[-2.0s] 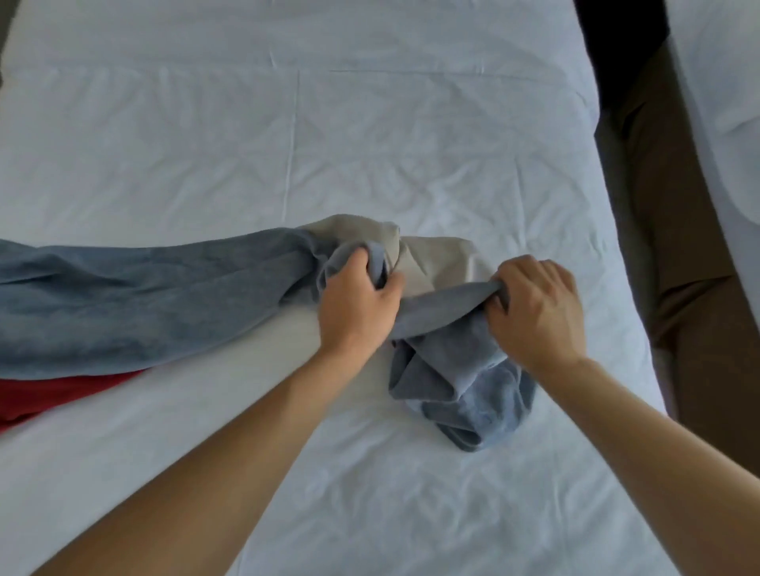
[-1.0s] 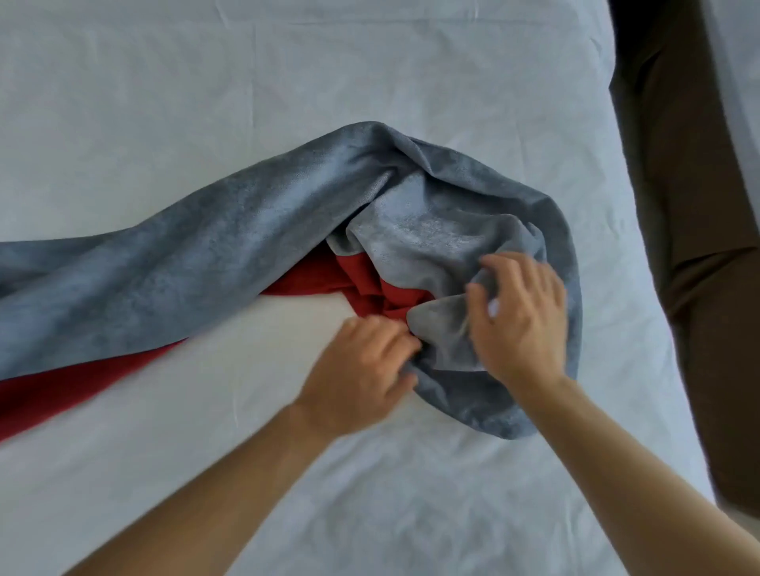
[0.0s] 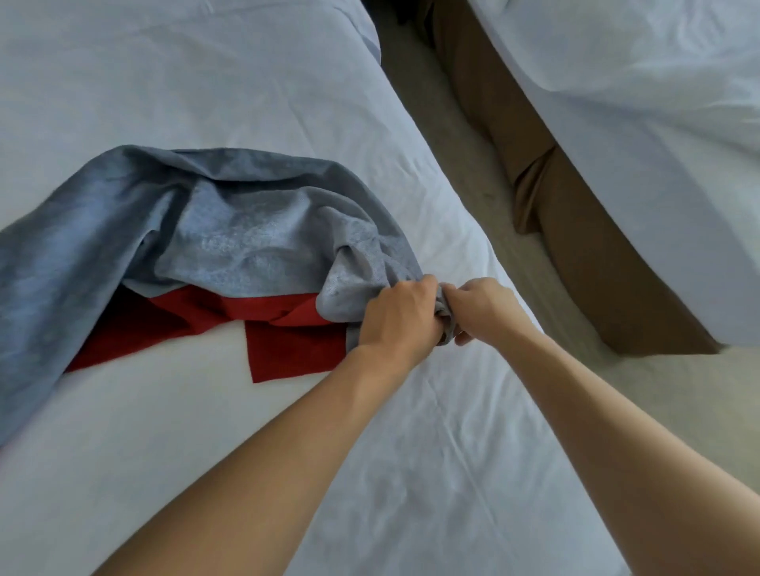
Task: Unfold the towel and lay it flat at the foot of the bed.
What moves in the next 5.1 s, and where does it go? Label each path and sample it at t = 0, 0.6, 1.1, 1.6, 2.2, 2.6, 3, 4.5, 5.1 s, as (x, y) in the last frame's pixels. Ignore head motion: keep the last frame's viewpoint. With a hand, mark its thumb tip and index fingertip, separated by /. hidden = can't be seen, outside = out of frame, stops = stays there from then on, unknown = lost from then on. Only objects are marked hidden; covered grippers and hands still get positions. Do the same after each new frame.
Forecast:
blue-gray towel with red stripe: (154, 238) (192, 239) (220, 232) (263, 209) (314, 195) (349, 130) (333, 131) (95, 308) (105, 364)
left hand: (437, 304)/(430, 301) (461, 282)/(460, 283) (499, 288)/(477, 275) (496, 273)/(510, 271) (442, 135)/(439, 139) (441, 104)/(445, 107) (423, 127)/(413, 127) (238, 325)/(245, 322) (308, 380)/(306, 370)
right hand: (446, 287)/(450, 319) (445, 239)/(441, 242) (502, 198)/(510, 200) (482, 172)/(476, 179) (481, 158)/(481, 164) (490, 151)/(492, 147) (480, 143)/(484, 155) (338, 281)/(331, 285) (373, 331)/(357, 327)

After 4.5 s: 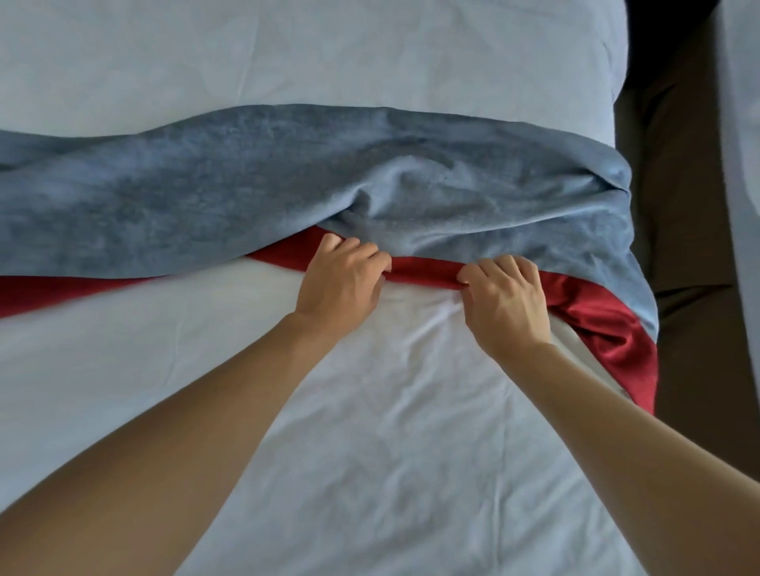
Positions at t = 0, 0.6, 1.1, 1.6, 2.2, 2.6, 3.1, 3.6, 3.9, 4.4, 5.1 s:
blue-gray towel with red stripe: (285, 190) (276, 239) (213, 236) (138, 232) (81, 269) (10, 255) outside (15, 258) (52, 266) (194, 266) (253, 248)
left hand: (375, 270)/(380, 272) (409, 355)/(411, 345) (171, 343)/(175, 317) (121, 325)/(135, 322) (18, 413)/(9, 422) outside outside outside outside (234, 388)/(247, 383) (322, 342)/(327, 345)
right hand: (481, 285)/(471, 285) (492, 349)/(481, 337) (288, 373)/(270, 352) (242, 335)/(238, 336) (103, 423)/(90, 426) (42, 370)/(34, 346) (21, 381)/(11, 387) (83, 392)/(64, 386) (91, 437)/(68, 432) (409, 411)/(402, 375) (467, 313)/(460, 305)

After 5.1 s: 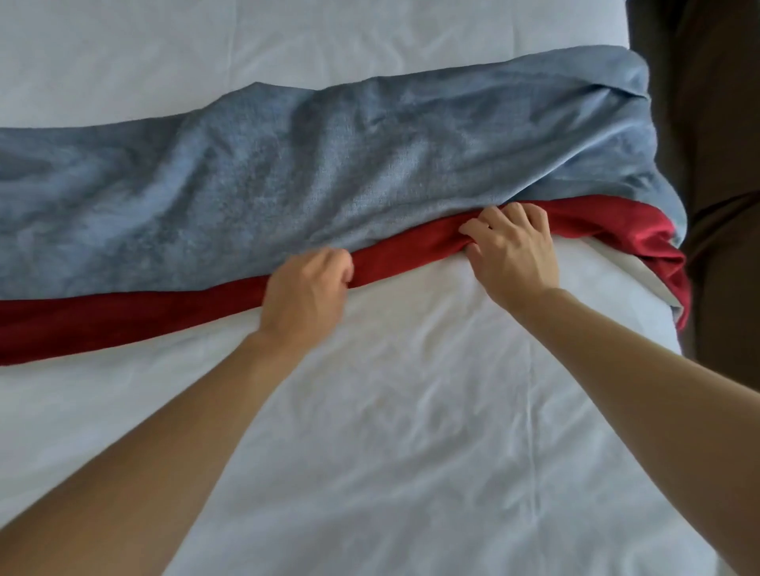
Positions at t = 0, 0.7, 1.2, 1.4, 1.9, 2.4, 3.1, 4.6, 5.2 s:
blue-gray towel with red stripe: (261, 196) (271, 211) (359, 211) (399, 199) (457, 212) (444, 196) (474, 221) (366, 237) (351, 238)
left hand: (340, 281)/(344, 282) (396, 341)/(401, 346) (484, 305)/(493, 300) (489, 305)/(504, 301) (588, 315)/(600, 310) (565, 263)/(566, 264) (619, 335)/(620, 338) (409, 103)/(415, 114) (406, 120)/(403, 122)
right hand: (480, 237)/(472, 231) (501, 303)/(503, 310) (631, 276)/(620, 254) (639, 255)/(624, 249) (661, 265)/(652, 273) (658, 288)/(652, 284) (670, 343)/(670, 342) (538, 110)/(532, 115) (517, 111)/(512, 119)

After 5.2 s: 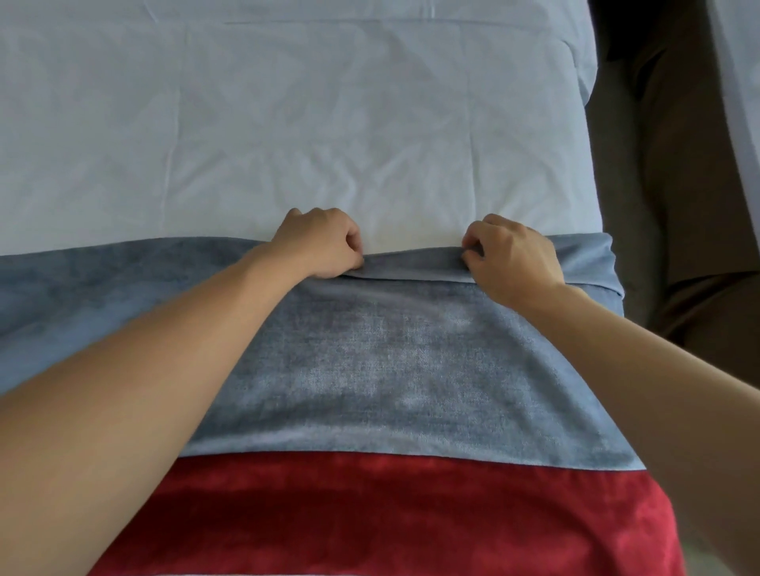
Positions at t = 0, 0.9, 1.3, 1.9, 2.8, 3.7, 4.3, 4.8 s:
blue-gray towel with red stripe: (297, 386) (213, 380) (102, 395) (99, 407) outside outside outside outside
left hand: (358, 250)/(356, 252) (219, 266)/(217, 258) (53, 309)/(67, 300) (16, 354)/(26, 325) outside outside outside outside
right hand: (476, 244)/(472, 249) (296, 249)/(296, 239) (133, 300)/(132, 278) (141, 308)/(135, 280) outside outside outside outside

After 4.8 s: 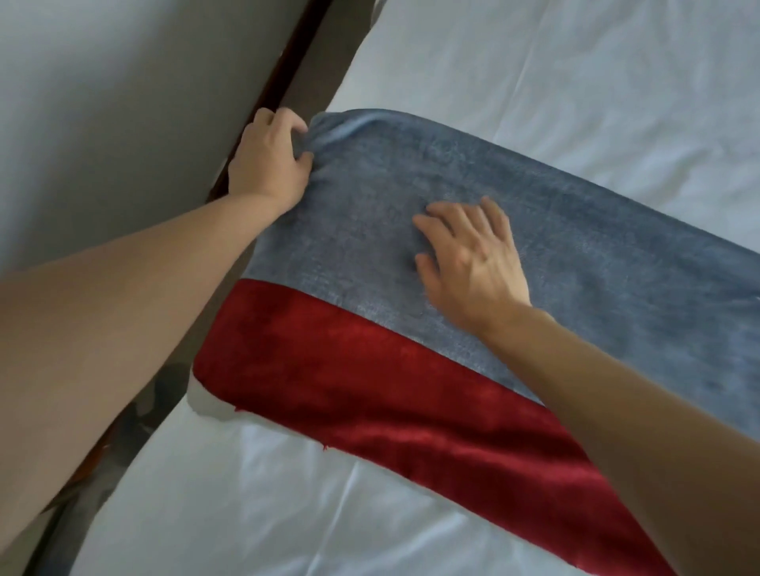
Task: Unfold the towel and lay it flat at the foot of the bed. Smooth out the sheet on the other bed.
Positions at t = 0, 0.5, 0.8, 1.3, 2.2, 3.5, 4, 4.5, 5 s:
blue-gray towel with red stripe: (534, 291) (508, 288) (523, 297) (553, 333) (534, 346) outside stops
left hand: (303, 151)/(299, 136) (251, 375)/(256, 373) (221, 424)/(240, 397) (197, 468)/(217, 462) (492, 395)/(474, 327) unknown
right hand: (419, 259)/(418, 228) (275, 449)/(307, 429) (311, 427)/(314, 419) (301, 483)/(305, 492) outside unknown

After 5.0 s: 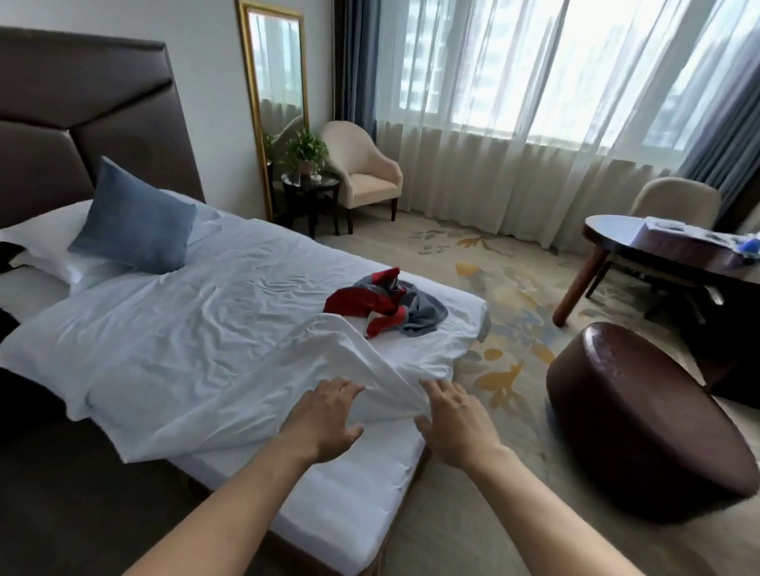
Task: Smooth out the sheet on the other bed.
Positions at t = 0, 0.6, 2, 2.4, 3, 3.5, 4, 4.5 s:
white duvet sheet: (243, 333) (243, 333) (289, 322) (303, 383) (296, 395) (305, 396) (325, 394) (330, 396)
left hand: (365, 417)/(364, 374) (343, 325)/(331, 317) (293, 412)/(295, 407) (324, 549)/(318, 532) (360, 535)/(348, 530) (367, 531)/(370, 542) (378, 502)/(350, 495) (338, 463)/(315, 454)
right hand: (413, 408)/(416, 371) (363, 315)/(360, 309) (319, 398)/(308, 405) (348, 506)/(336, 519) (337, 517)/(333, 518) (334, 510)/(320, 510) (376, 484)/(360, 466) (343, 456)/(327, 443)

